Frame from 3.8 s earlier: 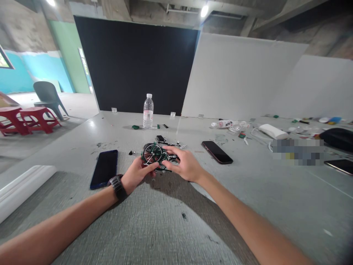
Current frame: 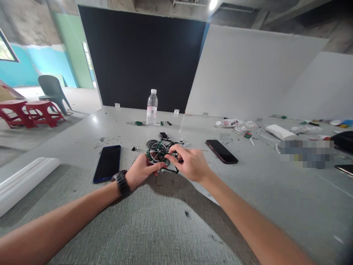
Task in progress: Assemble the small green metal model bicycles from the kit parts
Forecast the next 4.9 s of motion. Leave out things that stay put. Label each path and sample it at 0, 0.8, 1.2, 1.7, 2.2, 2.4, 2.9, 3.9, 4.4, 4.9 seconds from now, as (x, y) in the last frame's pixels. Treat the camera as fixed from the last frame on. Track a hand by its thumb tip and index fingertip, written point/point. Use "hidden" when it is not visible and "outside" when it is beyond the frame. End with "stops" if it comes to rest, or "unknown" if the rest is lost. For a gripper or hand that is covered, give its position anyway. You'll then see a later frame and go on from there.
left hand: (168, 163)/(165, 163) (165, 162)/(163, 162) (164, 162)/(159, 161) (163, 160)/(161, 160) (164, 160)/(161, 161) (165, 161)/(164, 163) (165, 160)/(163, 159) (164, 157)/(161, 157) (160, 157)/(157, 147) (162, 161)/(162, 159)
right hand: (167, 156)/(170, 155) (175, 151)/(178, 154) (173, 157)/(176, 156) (173, 156)/(177, 156) (167, 164)/(170, 163) (168, 160)/(170, 157) (174, 154)/(177, 157) (169, 157)/(173, 160) (166, 156)/(169, 162) (165, 159)/(168, 165)

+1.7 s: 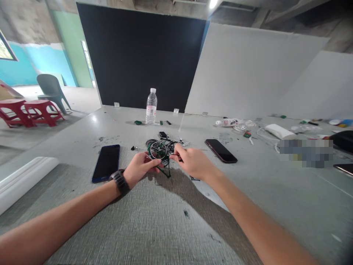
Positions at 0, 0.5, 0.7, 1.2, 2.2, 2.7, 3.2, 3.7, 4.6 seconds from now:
green model bicycle frame with rear wheel: (161, 155) (161, 154) (160, 155) (161, 154) (161, 152) (159, 156) (160, 158) (139, 132) (153, 149)
left hand: (163, 159)/(160, 159) (163, 159)/(160, 160) (164, 160)/(163, 162) (164, 159)/(162, 158) (163, 156)/(160, 156) (159, 156)/(156, 146) (161, 160)/(161, 158) (138, 131)/(137, 134) (156, 148)/(154, 151)
right hand: (173, 156)/(176, 155) (166, 163)/(169, 162) (167, 159)/(169, 157) (173, 153)/(176, 156) (168, 156)/(172, 159) (165, 155)/(168, 161) (164, 158)/(167, 165) (182, 147)/(179, 148) (179, 159)/(179, 158)

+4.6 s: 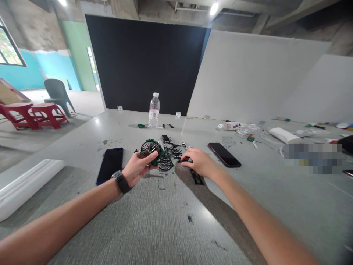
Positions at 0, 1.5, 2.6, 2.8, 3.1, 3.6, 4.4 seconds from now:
left hand: (159, 152)/(157, 155) (162, 156)/(163, 156) (163, 157)/(163, 157) (163, 157)/(163, 156) (163, 157)/(163, 158) (163, 157)/(163, 158) (165, 163)/(163, 159)
right hand: (181, 163)/(181, 162) (174, 154)/(170, 150) (171, 158)/(169, 153) stops

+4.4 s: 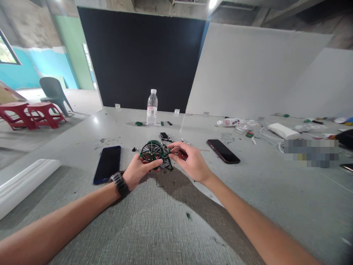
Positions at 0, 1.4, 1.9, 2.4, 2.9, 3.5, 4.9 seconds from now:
right hand: (170, 154)/(168, 148) (170, 155)/(168, 151) (170, 155)/(167, 151) (166, 161)/(167, 150) (167, 160)/(165, 148) (167, 159)/(164, 147) (172, 153)/(166, 147)

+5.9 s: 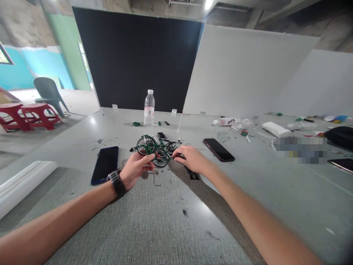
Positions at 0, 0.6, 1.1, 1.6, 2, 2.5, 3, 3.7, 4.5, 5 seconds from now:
loose black spoked model wheel: (161, 160) (161, 160) (160, 160) (160, 159) (160, 159) (162, 156) (165, 155) stops
right hand: (176, 158)/(173, 158) (176, 158)/(174, 157) (168, 165)/(166, 164) (167, 163)/(166, 159) (160, 168)/(161, 158) (167, 163)/(168, 157) (168, 159)/(168, 155) (177, 150)/(172, 146) (183, 148)/(175, 149) (185, 147)/(177, 147)

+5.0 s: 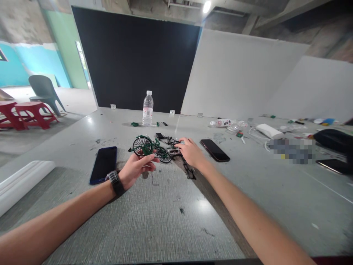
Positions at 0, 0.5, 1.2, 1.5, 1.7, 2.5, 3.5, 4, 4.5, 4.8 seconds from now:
green model bicycle frame with rear wheel: (152, 149) (152, 149) (153, 150) (160, 146) (159, 147) (157, 151) (157, 153) stops
left hand: (156, 154)/(157, 153) (154, 152)/(157, 153) (158, 158)/(160, 159) (148, 144)/(150, 143) (151, 149)/(150, 146) (152, 151)/(153, 149) (152, 153)/(151, 144) (151, 158)/(157, 146) (151, 158)/(154, 149) (152, 157)/(153, 151)
right hand: (183, 148)/(175, 147) (180, 148)/(178, 151) (161, 153)/(162, 159) (171, 146)/(170, 149) (171, 146)/(170, 150) (169, 148)/(167, 151) (169, 149)/(169, 158) (164, 157)/(165, 160) (163, 158)/(160, 158) (163, 157)/(160, 157)

